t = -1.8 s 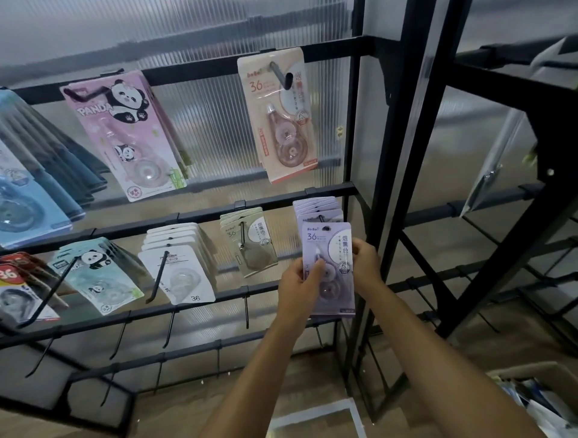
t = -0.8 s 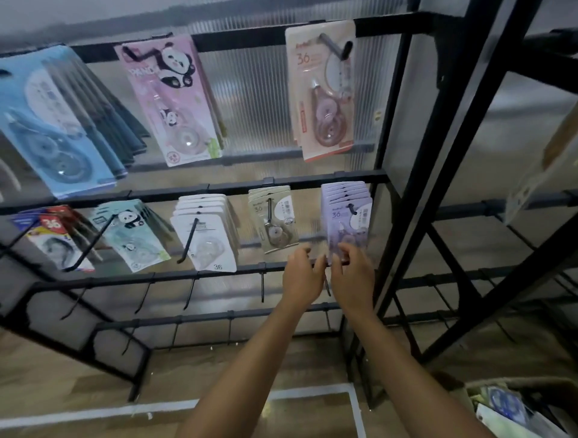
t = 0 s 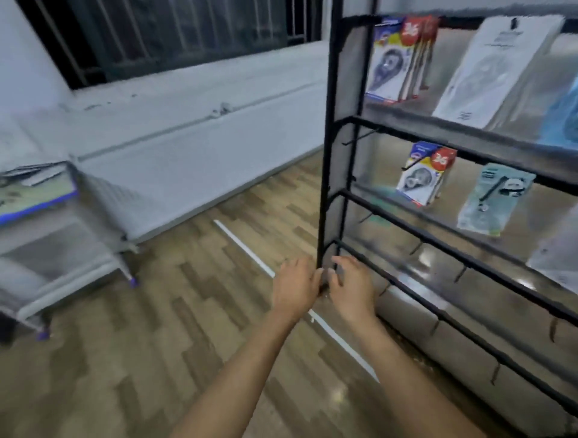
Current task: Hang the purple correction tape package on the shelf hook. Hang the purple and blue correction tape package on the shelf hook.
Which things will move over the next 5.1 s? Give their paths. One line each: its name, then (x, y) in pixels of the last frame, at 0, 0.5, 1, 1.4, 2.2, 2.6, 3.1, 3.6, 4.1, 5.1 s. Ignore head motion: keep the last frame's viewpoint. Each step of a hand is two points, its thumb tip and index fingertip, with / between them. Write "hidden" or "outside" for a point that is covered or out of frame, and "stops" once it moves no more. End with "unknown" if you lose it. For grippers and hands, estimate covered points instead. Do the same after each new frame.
purple correction tape package: hidden outside outside outside outside outside outside outside outside (89, 177)
blue, red and white correction tape package: hidden outside outside outside outside outside outside outside outside (103, 184)
left hand: (319, 266)/(309, 258) (140, 265)/(130, 262) (64, 220)/(49, 218) (7, 206)/outside outside outside outside outside outside (88, 177)/(85, 178)
right hand: (332, 270)/(333, 259) (154, 263)/(153, 254) (77, 217)/(76, 213) (23, 207)/(22, 203) outside outside outside outside outside (95, 190)/(112, 174)

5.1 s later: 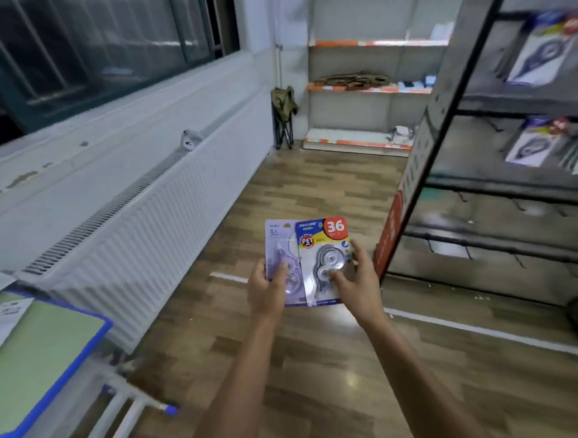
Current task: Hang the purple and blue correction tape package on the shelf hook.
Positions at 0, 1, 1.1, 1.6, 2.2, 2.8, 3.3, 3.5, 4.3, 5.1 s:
purple correction tape package: (284, 262) (544, 209) (550, 196) (527, 172) (509, 165) (513, 149) outside outside outside outside
blue, red and white correction tape package: (324, 261) outside outside outside (565, 165) (540, 148) stops
left hand: (284, 262)/(282, 265) (573, 205)/(574, 201) outside (562, 162)/(562, 160) (547, 150)/(540, 151) (550, 133)/(547, 130) outside outside outside outside
right hand: (328, 273)/(344, 240) outside outside outside (577, 162)/outside (562, 150)/(567, 153) outside outside outside outside

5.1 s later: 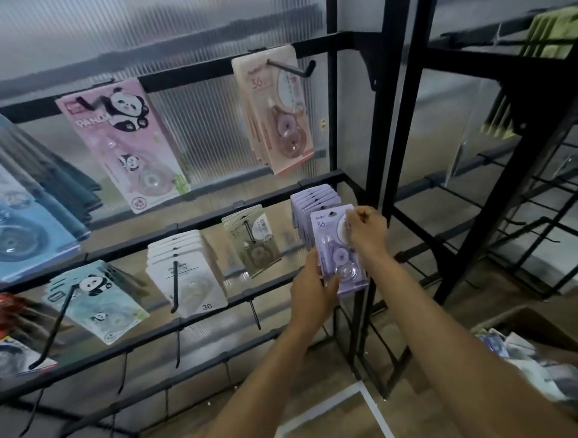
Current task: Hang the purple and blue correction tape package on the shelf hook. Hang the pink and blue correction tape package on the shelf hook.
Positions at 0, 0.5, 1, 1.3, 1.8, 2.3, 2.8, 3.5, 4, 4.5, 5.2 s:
purple correction tape package: (340, 250) (329, 236) stops
left hand: (341, 270)/(329, 247) (328, 263)/(315, 252) (260, 319)/(252, 301) outside unknown
right hand: (348, 208)/(346, 212) (339, 205)/(341, 205) (264, 296)/(262, 292) outside unknown

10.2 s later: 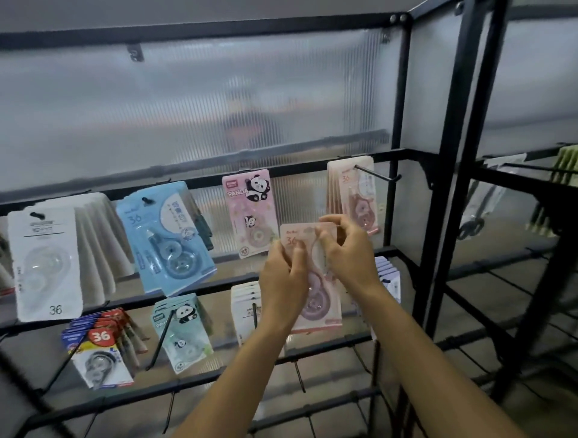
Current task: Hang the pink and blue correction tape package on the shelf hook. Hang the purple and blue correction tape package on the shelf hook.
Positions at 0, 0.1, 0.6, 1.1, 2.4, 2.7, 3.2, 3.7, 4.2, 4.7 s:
pink correction tape package: (312, 276) (338, 265) (418, 224) (409, 211) hidden hidden hidden hidden hidden hidden
left hand: (299, 241)/(303, 254) (320, 230)/(322, 242) (394, 219)/(387, 223) (381, 217)/(376, 225) outside outside unknown
right hand: (318, 224)/(318, 219) (338, 214)/(338, 205) (419, 173)/(423, 162) (396, 176)/(400, 165) outside/(55, 436) outside unknown

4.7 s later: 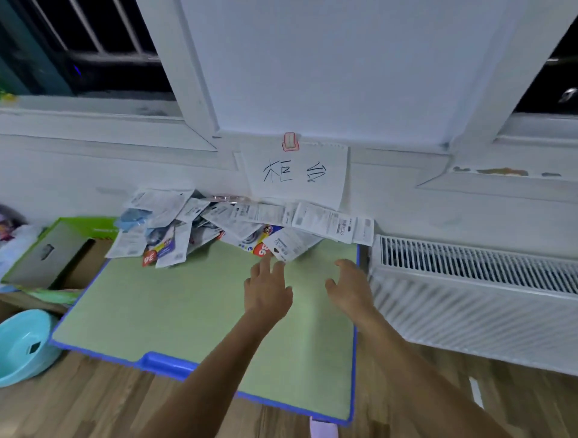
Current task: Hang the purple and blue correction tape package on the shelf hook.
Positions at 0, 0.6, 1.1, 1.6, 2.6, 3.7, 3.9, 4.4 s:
purple correction tape package: (292, 242) (294, 245) (290, 235) (286, 254) outside hidden hidden hidden
light blue correction tape package: (323, 222) (315, 220) (301, 217) (322, 247) hidden hidden hidden hidden
left hand: (288, 284)/(279, 260) (270, 254)/(281, 235) (276, 232)/(278, 227) (285, 226)/(282, 235) unknown
right hand: (329, 277)/(337, 259) (322, 237)/(328, 214) (315, 213)/(312, 219) (334, 268)/(323, 245) unknown

